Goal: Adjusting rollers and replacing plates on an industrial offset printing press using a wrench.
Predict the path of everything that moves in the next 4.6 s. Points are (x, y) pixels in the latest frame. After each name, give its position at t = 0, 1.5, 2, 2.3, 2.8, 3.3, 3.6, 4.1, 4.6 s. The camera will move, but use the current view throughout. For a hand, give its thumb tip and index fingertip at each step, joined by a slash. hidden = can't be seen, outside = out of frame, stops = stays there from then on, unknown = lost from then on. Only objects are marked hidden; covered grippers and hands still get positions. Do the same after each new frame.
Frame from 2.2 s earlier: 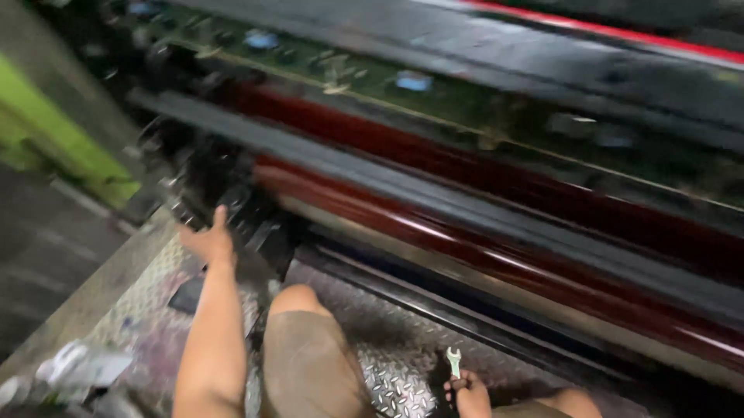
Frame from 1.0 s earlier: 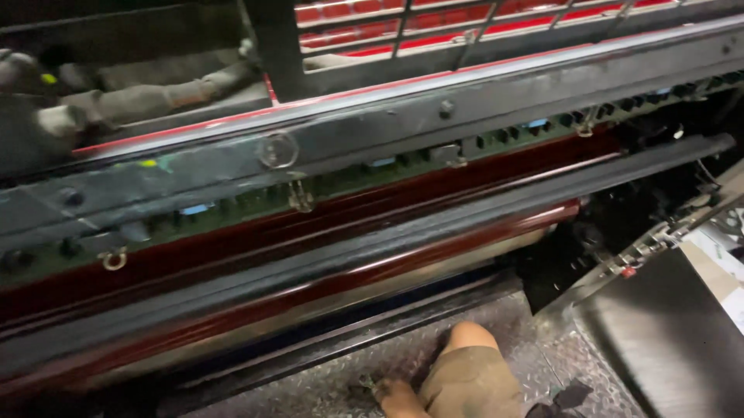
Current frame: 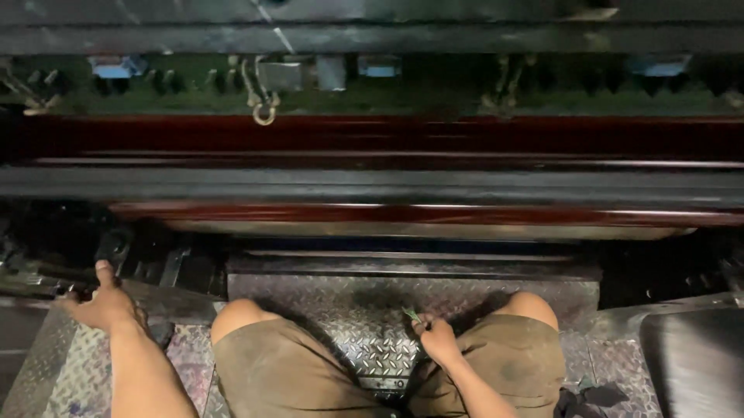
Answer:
small green open-end wrench: (417, 318) (419, 316) (419, 316) (421, 316) (413, 272) (408, 246) (410, 256) (416, 269) (419, 267)
left hand: (103, 265)/(62, 286) (112, 264)/(61, 295) (113, 267)/(61, 296) (116, 265)/(61, 296) (127, 263)/(77, 292) (386, 242)/(378, 219) (405, 239)/(384, 218) (399, 221)/(384, 213) (389, 223)/(379, 221)
right hand: (415, 322)/(416, 321) (418, 321)/(419, 318) (419, 320)/(420, 317) (422, 320)/(422, 318) (418, 278)/(414, 279) (408, 249)/(400, 253) (408, 255)/(404, 260) (414, 268)/(408, 275) (419, 263)/(413, 261)

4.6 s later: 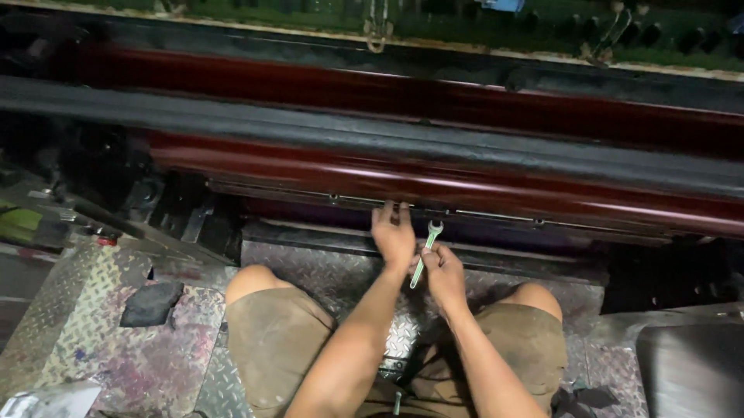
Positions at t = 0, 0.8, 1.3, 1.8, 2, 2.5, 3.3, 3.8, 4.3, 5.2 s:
small green open-end wrench: (425, 252) (416, 218) (417, 215) (381, 234) (388, 230) (387, 236) (393, 217) (395, 231) (389, 239) (400, 226)
left hand: (402, 205)/(391, 202) (242, 194)/(202, 190) (243, 189)/(192, 186) (249, 193)/(197, 182) (247, 193)/(197, 183) (242, 191)/(195, 178) (244, 185)/(197, 174) (251, 185)/(204, 173) (252, 186)/(208, 172) (260, 183)/(212, 168)
right hand: (426, 248)/(420, 246) (419, 218)/(411, 222) (418, 215)/(412, 220) (384, 239)/(411, 205) (388, 240)/(411, 206) (391, 242)/(410, 207) (391, 236)/(408, 206) (396, 240)/(414, 207) (395, 244)/(417, 207) (401, 239)/(416, 203)

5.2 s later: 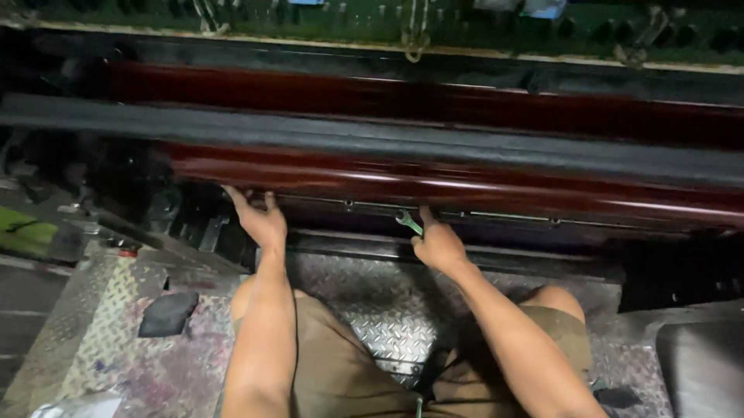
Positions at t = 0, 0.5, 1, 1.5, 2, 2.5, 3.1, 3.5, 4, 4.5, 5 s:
small green open-end wrench: (413, 225) (461, 251) (494, 233) (586, 224) (655, 214) (669, 203) (663, 199) (639, 204) (656, 195) (655, 200) (652, 200)
left hand: (271, 191)/(223, 180) (428, 204)/(409, 199) (410, 191)/(389, 194) (523, 227)/(508, 210) (543, 221)/(532, 190) (520, 191)/(506, 189) (496, 177)/(489, 179) (500, 177)/(487, 178) (495, 173)/(482, 178) stops
right hand: (414, 238)/(427, 201) (463, 261)/(454, 256) (497, 221)/(486, 222) (572, 229)/(564, 228) (636, 216)/(712, 204) (651, 211)/(706, 188) (653, 210)/(696, 183) (644, 215)/(696, 186) (644, 215)/(704, 185) (645, 217)/(703, 183) (647, 217)/(699, 181)

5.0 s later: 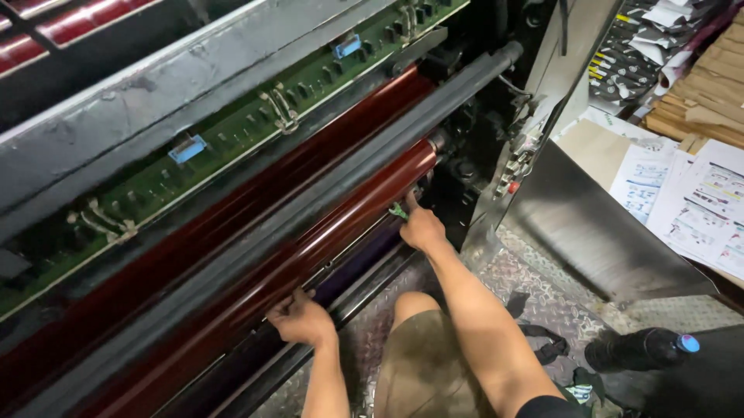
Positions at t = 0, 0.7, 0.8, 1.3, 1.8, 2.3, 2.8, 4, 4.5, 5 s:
left hand: (293, 285)/(287, 298) (298, 287)/(290, 298) (298, 286)/(290, 297) (298, 288)/(292, 298) (302, 284)/(298, 293) (301, 274)/(295, 285) (303, 280)/(299, 289) (310, 276)/(305, 283) (316, 278)/(312, 284) (329, 277)/(316, 285)
right hand: (408, 226)/(409, 185) (409, 227)/(411, 184) (408, 226)/(410, 183) (411, 224)/(410, 181) (407, 229)/(414, 184) (413, 218)/(419, 205) (410, 226)/(423, 178) (418, 220)/(425, 193) (421, 225)/(426, 179) (418, 229)/(428, 190)

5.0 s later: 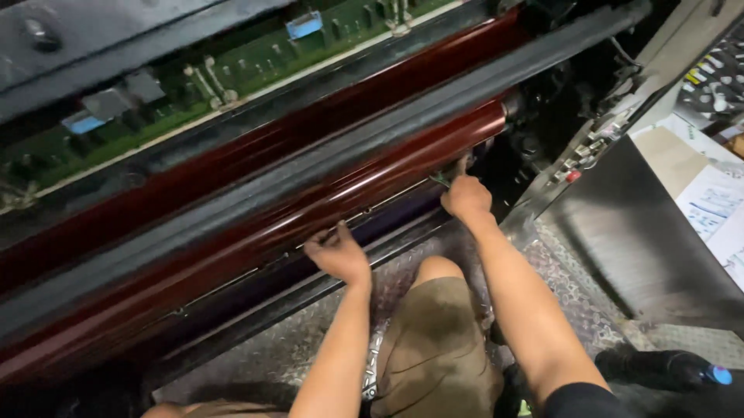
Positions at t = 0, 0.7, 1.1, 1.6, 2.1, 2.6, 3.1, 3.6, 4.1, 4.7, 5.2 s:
small green open-end wrench: (443, 181) (457, 205) (400, 308) (389, 314) (373, 310) (374, 325) (380, 310) (388, 305) (492, 187) (480, 181) (433, 192)
left hand: (343, 225)/(329, 229) (333, 326)/(321, 317) (227, 332)/(213, 340) (243, 316)/(227, 327) (243, 307)/(221, 317) (252, 310)/(234, 323) outside outside outside (202, 399)/(213, 376) (228, 399)/(231, 380)
right hand: (446, 195)/(467, 155) (453, 215)/(463, 187) (392, 313)/(392, 301) (383, 324)/(381, 311) (371, 321)/(367, 307) (369, 336)/(361, 322) (377, 321)/(371, 309) (384, 316)/(382, 307) (476, 189)/(482, 179) (459, 177)/(463, 170) (420, 188)/(428, 178)

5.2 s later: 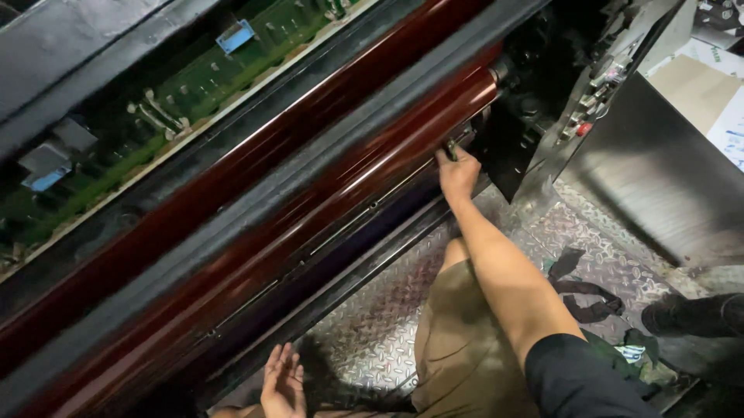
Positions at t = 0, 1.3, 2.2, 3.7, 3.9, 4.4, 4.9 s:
small green open-end wrench: (451, 152) (349, 241) (358, 236) (289, 287) (290, 287) (288, 286) (291, 281)
left hand: (276, 363)/(278, 347) (288, 364)/(291, 346) (193, 397)/(190, 397) (141, 382)/outside (139, 383)/outside (141, 383)/outside outside
right hand: (438, 149)/(446, 139) (338, 237)/(344, 228) (338, 238)/(347, 228) (266, 287)/(278, 276) (268, 285)/(279, 274) (264, 286)/(273, 276) (270, 286)/(280, 272)

